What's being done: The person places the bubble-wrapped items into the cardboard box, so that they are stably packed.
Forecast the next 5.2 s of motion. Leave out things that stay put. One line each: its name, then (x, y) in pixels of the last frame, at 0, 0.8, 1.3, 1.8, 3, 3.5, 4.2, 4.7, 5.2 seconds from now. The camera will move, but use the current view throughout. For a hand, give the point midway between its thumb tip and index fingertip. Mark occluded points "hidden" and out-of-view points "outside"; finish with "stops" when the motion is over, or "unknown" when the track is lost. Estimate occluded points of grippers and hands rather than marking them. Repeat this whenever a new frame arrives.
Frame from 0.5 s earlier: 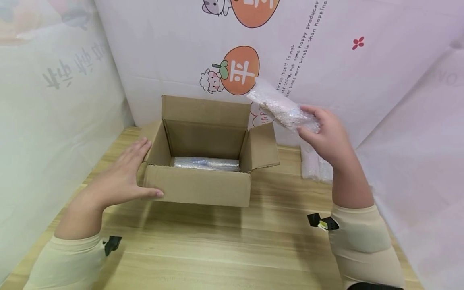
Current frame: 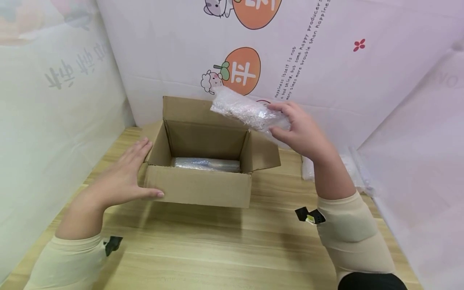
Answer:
bubble-wrapped orange patterned item: (250, 113) (214, 121) (206, 127) (218, 154) stops
right hand: (273, 118) (237, 118) (226, 122) (224, 129) (294, 105) (325, 125) (317, 162) (314, 166) (314, 165)

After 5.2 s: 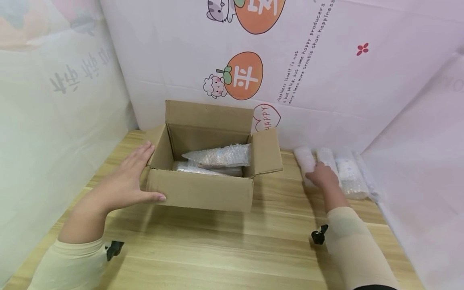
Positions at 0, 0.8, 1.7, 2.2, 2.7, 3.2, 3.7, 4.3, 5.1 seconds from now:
bubble-wrapped pink item: (307, 164) (305, 125) (244, 108) (221, 124) (220, 148) stops
right hand: (317, 169) (316, 133) (266, 117) (242, 129) (245, 134) (282, 116) (326, 122) (339, 148) (332, 168)

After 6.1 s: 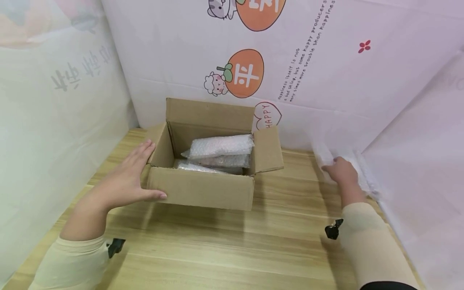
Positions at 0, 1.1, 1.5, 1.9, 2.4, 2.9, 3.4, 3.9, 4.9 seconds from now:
bubble-wrapped white item: (324, 156) (255, 109) (219, 129) (213, 152) (212, 160) (213, 161) stops
right hand: (334, 163) (273, 117) (239, 133) (232, 151) (231, 160) (231, 161) (262, 127) (333, 115) (354, 170)

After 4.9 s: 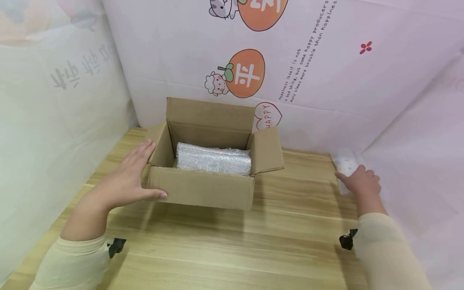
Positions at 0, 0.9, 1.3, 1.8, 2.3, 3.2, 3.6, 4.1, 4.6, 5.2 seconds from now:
bubble-wrapped white and blue item: (347, 172) (345, 172) (338, 167) (327, 142) (300, 112) (224, 115) (211, 138) (211, 141) stops
right hand: (354, 171) (355, 179) (354, 172) (345, 150) (322, 124) (251, 118) (234, 135) (234, 140) (237, 135) (320, 118)

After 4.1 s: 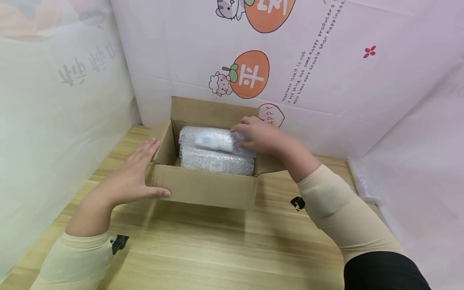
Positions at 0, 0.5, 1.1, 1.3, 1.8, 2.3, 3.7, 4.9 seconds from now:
bubble-wrapped pale purple item: (365, 181) (365, 181) (365, 181) (365, 181) (365, 181) (365, 176) (337, 123) (223, 152)
right hand: (238, 140) (241, 135) (324, 120) (347, 132) (368, 167) (370, 186) (342, 137) (246, 156)

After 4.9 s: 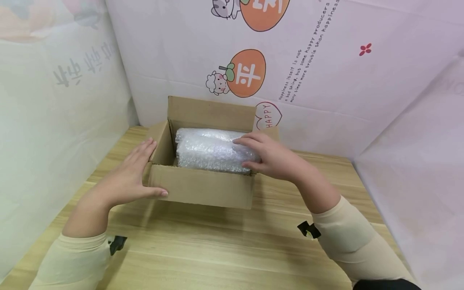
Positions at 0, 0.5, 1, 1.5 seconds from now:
right hand: (243, 156) (230, 158) stops

